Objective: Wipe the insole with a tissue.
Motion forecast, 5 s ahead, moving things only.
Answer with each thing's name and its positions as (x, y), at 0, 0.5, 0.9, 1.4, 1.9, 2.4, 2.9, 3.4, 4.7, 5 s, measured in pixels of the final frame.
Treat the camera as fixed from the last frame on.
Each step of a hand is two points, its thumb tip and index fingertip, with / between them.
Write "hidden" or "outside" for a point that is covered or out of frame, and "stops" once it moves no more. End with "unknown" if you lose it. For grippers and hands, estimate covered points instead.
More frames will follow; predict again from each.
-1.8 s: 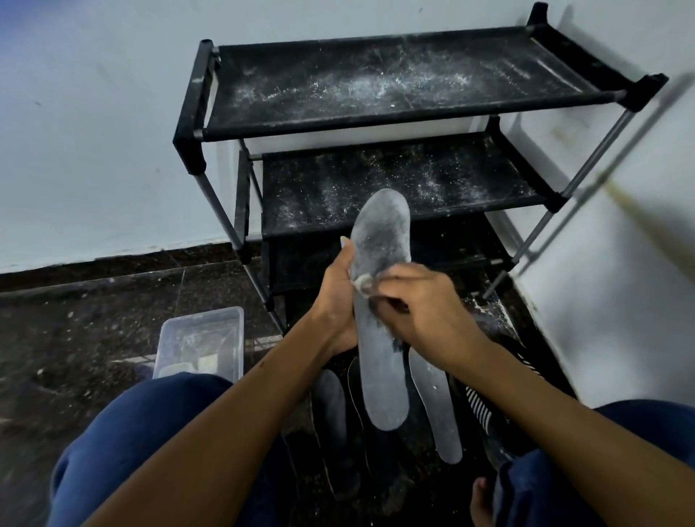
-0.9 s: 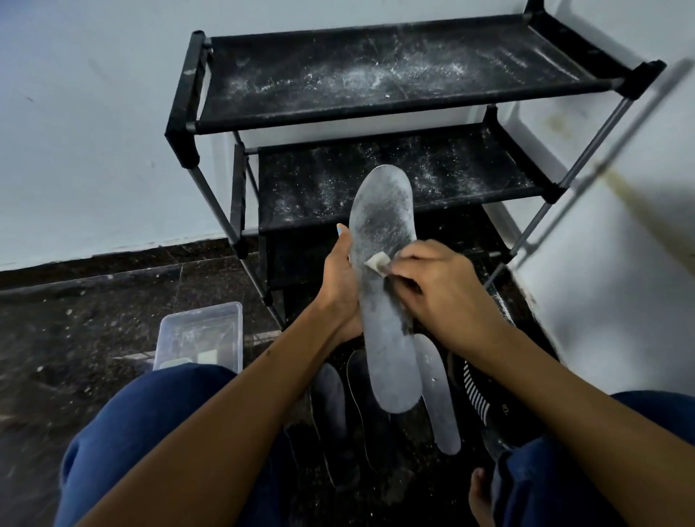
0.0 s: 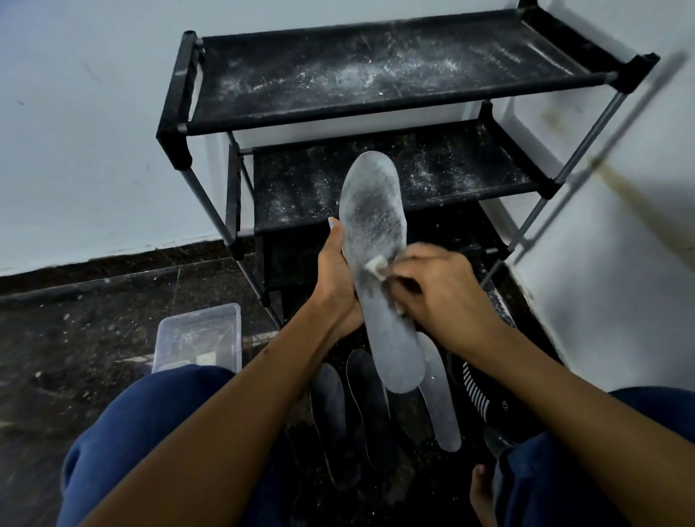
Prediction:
dusty grey insole: (378, 277) (385, 253) (394, 256) (409, 246) (415, 223) (406, 222) (390, 204) (383, 204) (384, 208) (385, 213)
small white tissue: (377, 267) (380, 263) (385, 280) (406, 276) (402, 285) (392, 298) (414, 286) (400, 307) (405, 304) (399, 312)
left hand: (338, 216)/(399, 233) (354, 220)/(409, 242) (361, 221)/(418, 244) (375, 213)/(437, 238) (380, 215)/(452, 243) (371, 216)/(434, 239) (355, 211)/(422, 232) (351, 210)/(419, 226) (347, 215)/(410, 231) (348, 216)/(409, 233)
right hand: (385, 284)/(382, 282) (391, 283)/(384, 274) (395, 299)/(386, 291) (417, 295)/(410, 287) (413, 303)/(405, 295) (404, 316)/(394, 308) (419, 304)/(415, 292) (408, 326)/(403, 314) (407, 323)/(406, 315) (402, 331)/(402, 324)

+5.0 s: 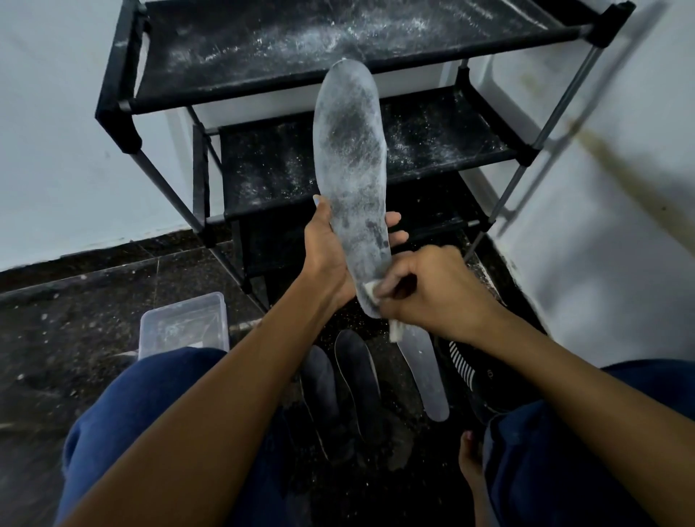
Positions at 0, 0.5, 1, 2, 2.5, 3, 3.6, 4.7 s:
dusty grey insole: (355, 189) (352, 187) (348, 188) (346, 186) (348, 192) (346, 188) (353, 193) (374, 208)
small white tissue: (374, 291) (387, 279) (385, 281) (380, 266) (357, 287) (361, 301) (355, 311) (361, 270)
left hand: (317, 194)/(382, 209) (316, 195)/(381, 209) (313, 197)/(378, 210) (312, 196)/(375, 208) (316, 198)/(380, 213) (309, 196)/(375, 210) (318, 198)/(382, 213) (339, 204)/(395, 221)
right hand: (377, 310)/(377, 303) (388, 296)/(390, 293) (385, 298)/(387, 295) (385, 282)/(381, 272) (365, 305)/(364, 295) (371, 318)/(371, 310) (365, 329)/(359, 318) (367, 283)/(363, 280)

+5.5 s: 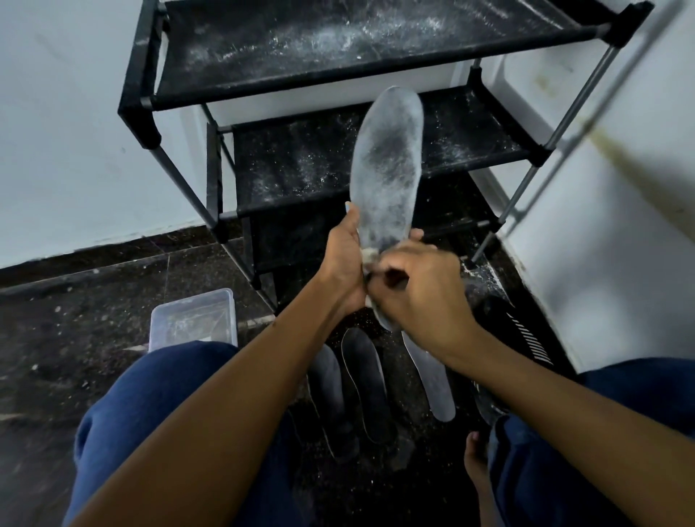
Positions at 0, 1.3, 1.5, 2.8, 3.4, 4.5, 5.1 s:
dusty grey insole: (386, 209) (391, 206) (392, 201) (362, 153) (352, 146) (346, 152) (341, 158)
small white tissue: (369, 260) (401, 212) (371, 250) (386, 231) (378, 255) (395, 242) (386, 259)
left hand: (353, 203)/(404, 221) (368, 202)/(422, 219) (361, 200)/(411, 215) (356, 190)/(386, 192) (374, 207)/(391, 208) (368, 204)/(387, 208) (365, 210)/(385, 213)
right hand: (376, 276)/(370, 271) (408, 230)/(402, 218) (381, 268)/(376, 262) (391, 249)/(386, 245) (384, 272)/(380, 267) (403, 255)/(399, 250) (391, 272)/(387, 266)

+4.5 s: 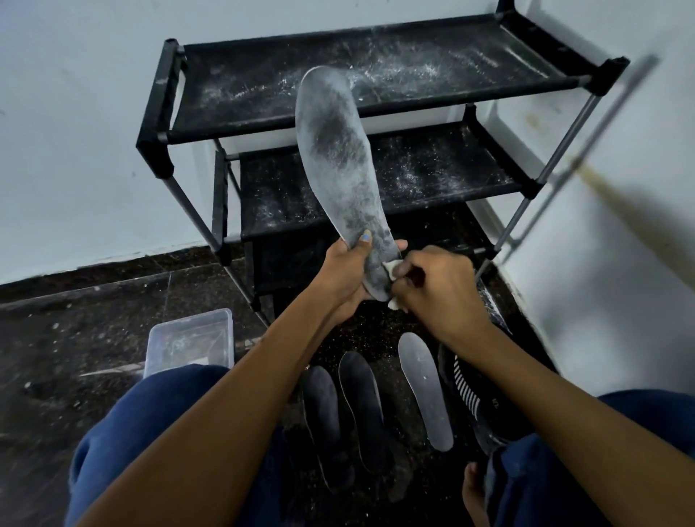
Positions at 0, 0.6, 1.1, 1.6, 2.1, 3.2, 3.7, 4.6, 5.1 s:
dusty grey insole: (347, 185) (342, 191) (348, 197) (353, 195) (376, 205) (379, 226) (382, 266) (397, 285) (380, 268)
small white tissue: (393, 271) (384, 287) (368, 301) (394, 258) (384, 264) (370, 272) (370, 279) (384, 231) (366, 260)
left hand: (367, 233)/(385, 237) (364, 240)/(384, 242) (366, 245)/(381, 246) (375, 245)/(394, 252) (386, 294)/(416, 267) (376, 233)/(411, 249) (353, 214)/(416, 246) (372, 231)/(426, 253) (351, 226)/(404, 247)
right hand: (400, 284)/(397, 279) (388, 299)/(385, 294) (376, 318)/(371, 312) (399, 276)/(393, 270) (395, 272)/(386, 263) (381, 282)/(371, 274) (382, 288)/(373, 279) (393, 244)/(390, 233) (375, 274)/(365, 266)

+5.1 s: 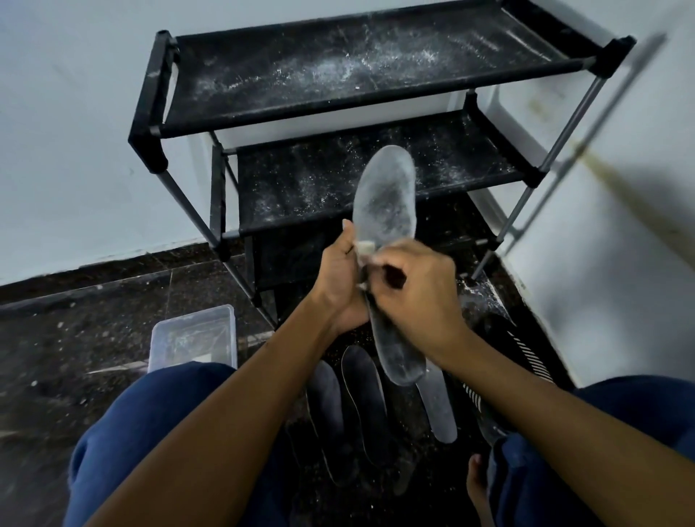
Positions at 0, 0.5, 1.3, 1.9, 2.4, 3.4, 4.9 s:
dusty grey insole: (380, 261) (383, 278) (377, 265) (367, 269) (369, 268) (375, 290) (379, 314)
small white tissue: (365, 252) (370, 247) (374, 237) (369, 262) (376, 258) (356, 266) (353, 252)
left hand: (349, 219)/(404, 239) (355, 230)/(410, 247) (348, 219)/(402, 238) (331, 215)/(398, 237) (334, 214)/(403, 239) (356, 236)/(397, 255) (344, 222)/(393, 245)
right hand: (374, 267)/(364, 259) (381, 257)/(371, 249) (380, 249)/(372, 239) (372, 278)/(374, 273) (381, 270)/(378, 267) (366, 281)/(360, 278) (361, 268)/(358, 247)

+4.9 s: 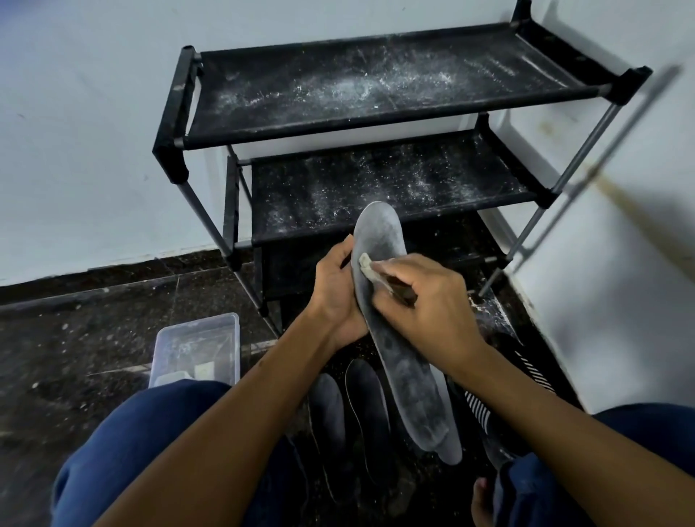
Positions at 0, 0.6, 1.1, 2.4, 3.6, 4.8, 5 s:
dusty grey insole: (391, 330) (384, 337) (387, 337) (388, 341) (376, 331) (382, 328) (377, 322)
small white tissue: (368, 267) (356, 280) (371, 254) (408, 227) (389, 255) (362, 259) (348, 275)
left hand: (359, 237)/(408, 262) (351, 236)/(408, 261) (365, 241)/(422, 267) (377, 250)/(427, 272) (353, 229)/(416, 261) (350, 234)/(404, 253) (336, 230)/(391, 247)
right hand: (376, 284)/(373, 263) (364, 292)/(359, 281) (383, 261)/(377, 252) (414, 237)/(410, 224) (394, 266)/(392, 259) (369, 272)/(364, 259) (360, 289)/(351, 276)

